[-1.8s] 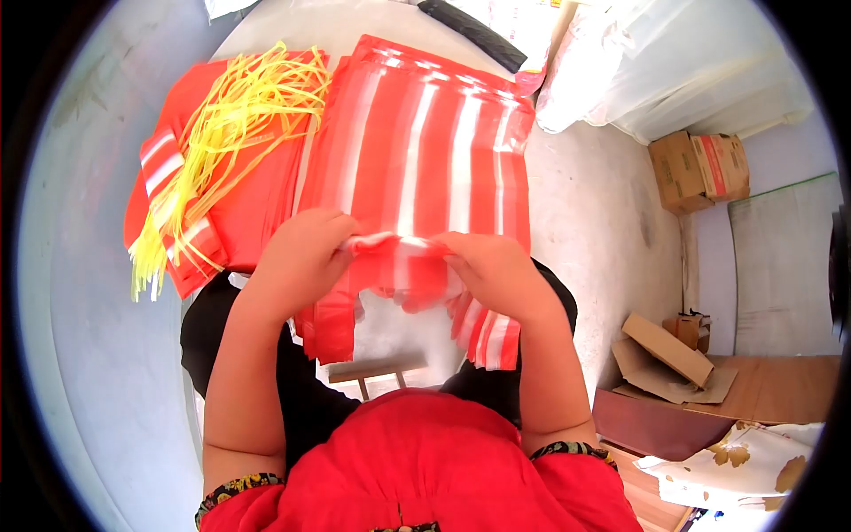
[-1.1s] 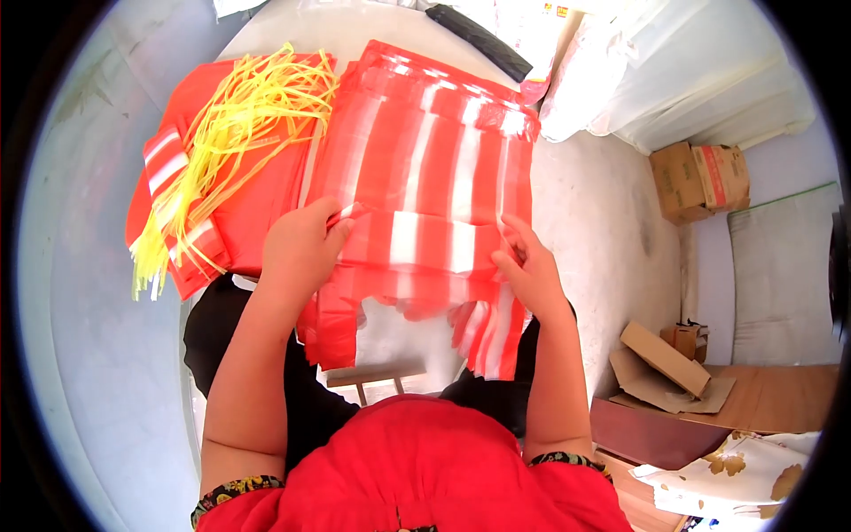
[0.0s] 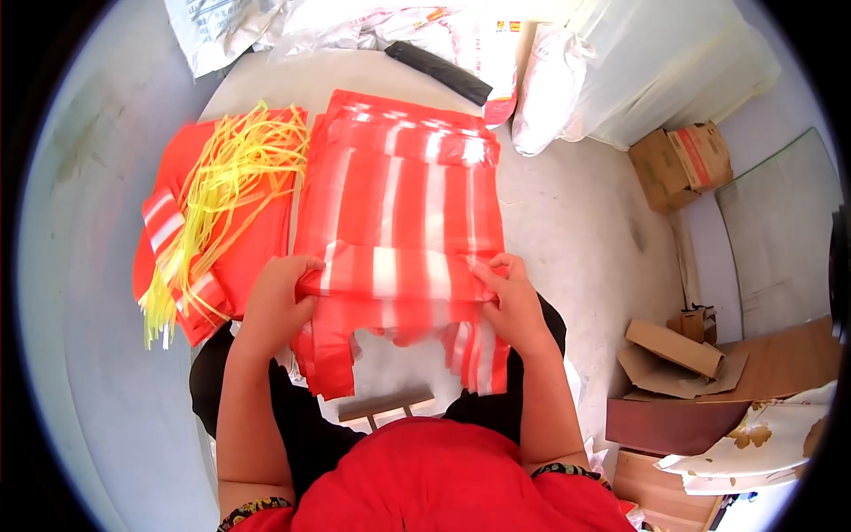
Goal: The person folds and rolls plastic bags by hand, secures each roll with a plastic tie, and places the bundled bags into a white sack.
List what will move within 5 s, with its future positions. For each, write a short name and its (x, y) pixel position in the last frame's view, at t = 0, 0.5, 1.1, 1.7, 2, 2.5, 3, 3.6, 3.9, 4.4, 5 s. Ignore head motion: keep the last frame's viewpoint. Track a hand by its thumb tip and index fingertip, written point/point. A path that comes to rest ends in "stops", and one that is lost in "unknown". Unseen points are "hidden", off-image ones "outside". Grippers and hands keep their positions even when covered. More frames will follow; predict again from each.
red and white striped plastic bag bundle: (399, 246) (403, 246) (407, 262) (402, 268) (403, 270) (402, 270) (405, 267) (404, 246) (401, 246) (416, 235) (345, 241)
left hand: (308, 298)/(316, 269) (294, 277)/(302, 259) (307, 252)/(303, 255) (309, 249)/(299, 257) (313, 255)/(298, 262) (353, 311)/(363, 267) (324, 303)/(347, 260) (358, 266)/(362, 215) (370, 262)/(386, 227) (347, 253)/(352, 233) (315, 300)/(303, 251)
right hand: (485, 300)/(473, 270) (497, 289)/(487, 275) (502, 275)/(503, 263) (494, 267)/(486, 257) (488, 272)/(485, 260) (441, 314)/(443, 266) (468, 304)/(456, 262) (444, 274)/(443, 225) (423, 272)/(415, 231) (497, 233)/(487, 211) (371, 263)/(385, 222)

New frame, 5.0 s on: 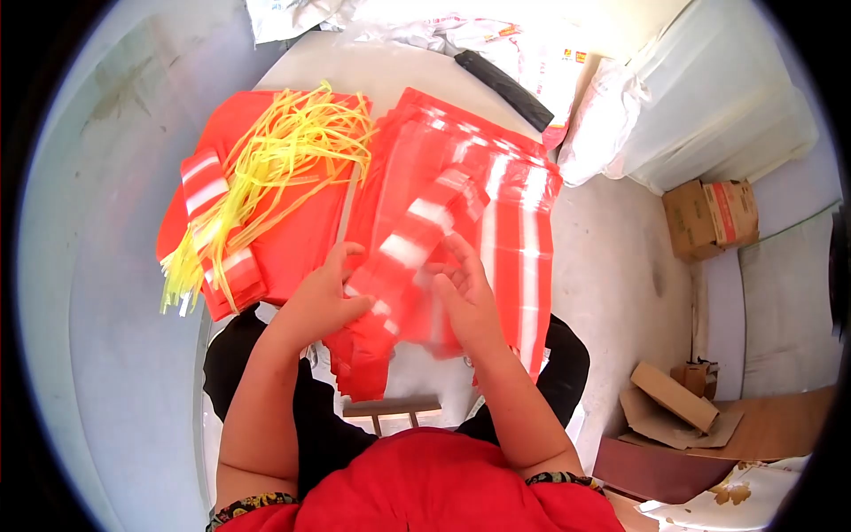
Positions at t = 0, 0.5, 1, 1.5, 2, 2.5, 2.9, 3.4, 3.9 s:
red and white striped plastic bag bundle: (410, 247) (401, 237) (403, 248) (389, 243) (386, 238) (392, 247) (410, 260) (406, 253) (389, 250)
yellow plastic tie: hidden hidden hidden hidden hidden hidden (293, 210) (370, 215) (443, 317)
left hand: (369, 302)/(362, 249) (364, 307)/(379, 250) (363, 313)/(378, 261) (372, 324)/(388, 282) (361, 289)/(374, 261) (301, 246)/(295, 223) (290, 254)/(284, 248) (361, 269)/(377, 294) (381, 254)/(379, 221)
right hand: (433, 275)/(450, 235) (426, 223)/(441, 204) (437, 261)/(467, 220) (386, 240)/(437, 187) (378, 239)/(428, 184) (387, 239)/(440, 186) (408, 239)/(443, 202) (411, 228)/(430, 199) (418, 235)/(450, 194)

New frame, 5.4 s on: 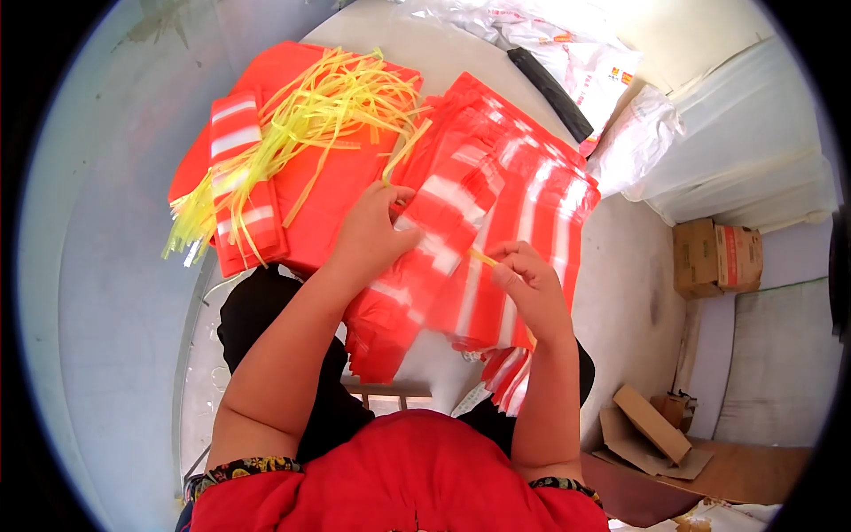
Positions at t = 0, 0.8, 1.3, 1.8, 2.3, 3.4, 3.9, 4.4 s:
red and white striped plastic bag bundle: (431, 239) (427, 249) (422, 241) (417, 263) (416, 256) stops
yellow plastic tie: (481, 258) (470, 217) (422, 165) (405, 193) (443, 215) (433, 215) (429, 221) (431, 223)
left hand: (417, 232)/(410, 194) (418, 232)/(410, 194) (414, 228)/(399, 193) (409, 239)/(409, 223) (411, 221)/(416, 205) (416, 215)/(414, 208) (402, 212)/(381, 214) (401, 213)/(378, 215)
right hand: (497, 265)/(490, 270) (484, 252)/(472, 238) (440, 211)/(426, 197) (420, 220)/(414, 209) (424, 216)/(419, 212) (440, 223)/(439, 219) (453, 231)/(454, 214) (462, 231)/(460, 231)

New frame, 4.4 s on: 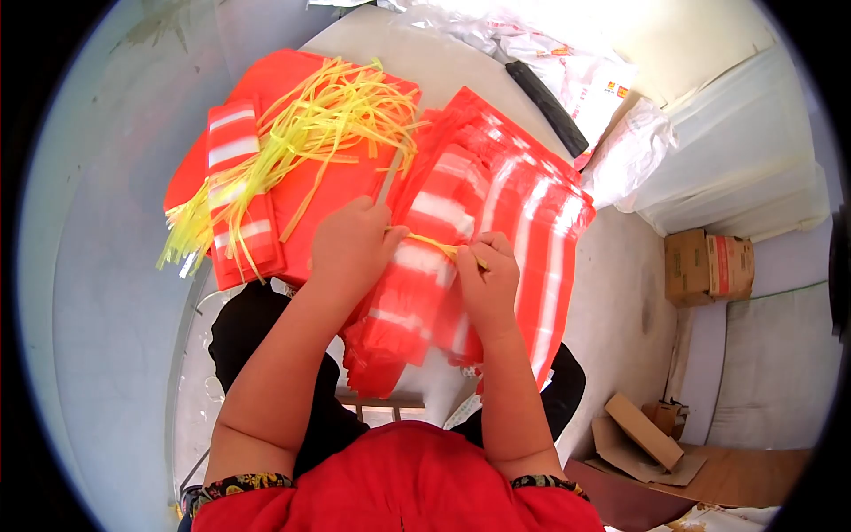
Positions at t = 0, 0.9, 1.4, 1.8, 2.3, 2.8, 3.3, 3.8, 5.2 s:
red and white striped plastic bag bundle: (424, 257) (424, 257) (424, 257) (424, 257) (424, 257) (424, 257) (424, 257) (427, 272) (541, 324)
yellow plastic tie: (431, 242) (436, 257) (461, 260) (443, 236) (445, 224) (428, 250) (426, 251) (550, 325) (550, 325)
left hand: (401, 232)/(378, 232) (422, 255)/(426, 258) (421, 262)/(426, 249) (424, 252)/(419, 252) (417, 262)/(416, 253) (413, 257)/(413, 249) (407, 252)/(408, 247) (399, 226)/(394, 219) (530, 351)/(527, 337)
right hand: (461, 250)/(459, 249) (419, 253)/(425, 255) (434, 253)/(431, 266) (428, 267)/(432, 258) (432, 257)/(428, 234) (435, 261)/(431, 243) (434, 264)/(431, 254) (450, 282)/(468, 248) (561, 326)/(580, 296)

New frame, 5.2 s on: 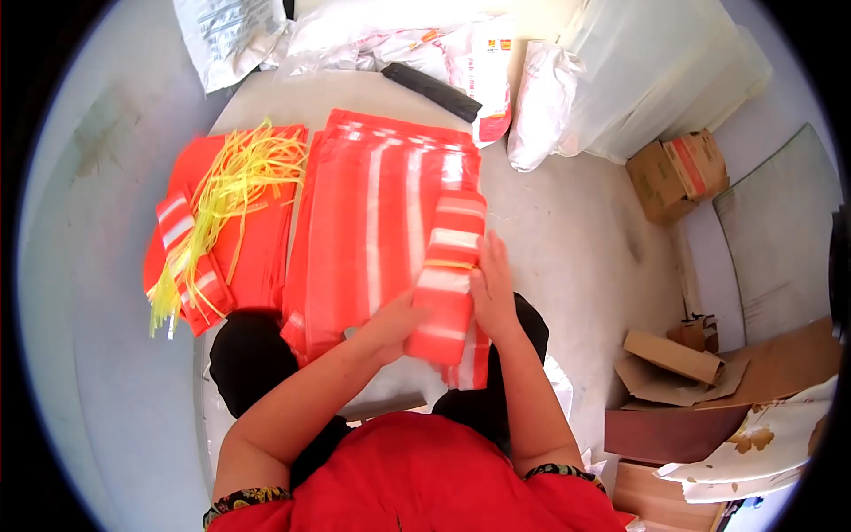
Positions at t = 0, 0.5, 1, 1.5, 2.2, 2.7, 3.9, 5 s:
red and white striped plastic bag bundle: (448, 275) (452, 279) (447, 288) (474, 299) (552, 332) (576, 405) (523, 411) (521, 410)
left hand: (437, 302)/(440, 292) (447, 319)/(450, 299) (442, 319)/(440, 298) (457, 327)/(459, 312) (519, 373)/(520, 353) (528, 397)/(533, 394) stops
right hand: (468, 270)/(480, 236) (433, 290)/(438, 253) (411, 265)/(420, 235) (486, 301)/(491, 274) (550, 328)/(553, 303) (570, 419)/(577, 395) (481, 429)/(487, 425) (458, 440)/(455, 439)

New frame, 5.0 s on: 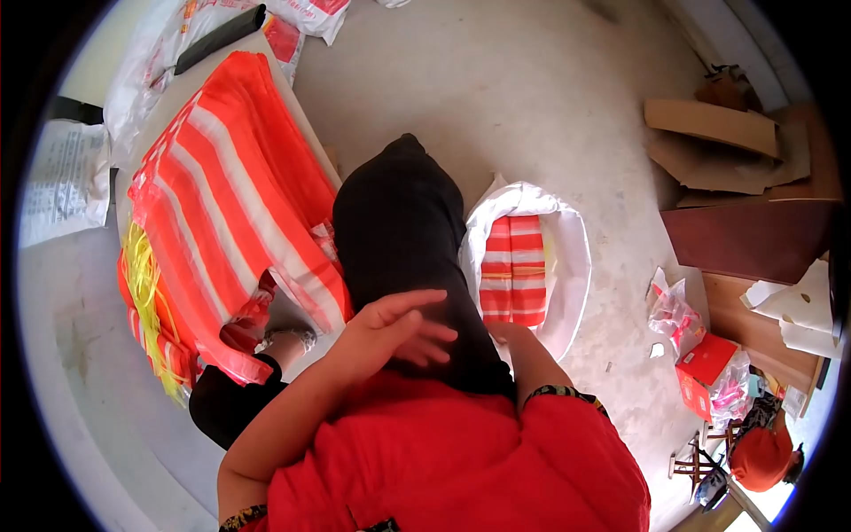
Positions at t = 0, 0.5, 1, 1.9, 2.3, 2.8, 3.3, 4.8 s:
left hand: (417, 312)/(440, 293) (422, 314)/(446, 295) (338, 342)/(377, 294) (194, 278)/(174, 253) (191, 285)/(171, 259) (191, 289)/(170, 260) (218, 295)/(203, 289) (144, 324)/(152, 293)
right hand: (484, 324)/(484, 324) (485, 317)/(488, 315) (524, 216)/(521, 209) (229, 221)/(211, 196) (224, 242)/(200, 219) (250, 296)/(225, 295) (228, 274)/(213, 267) (198, 254)/(204, 251)

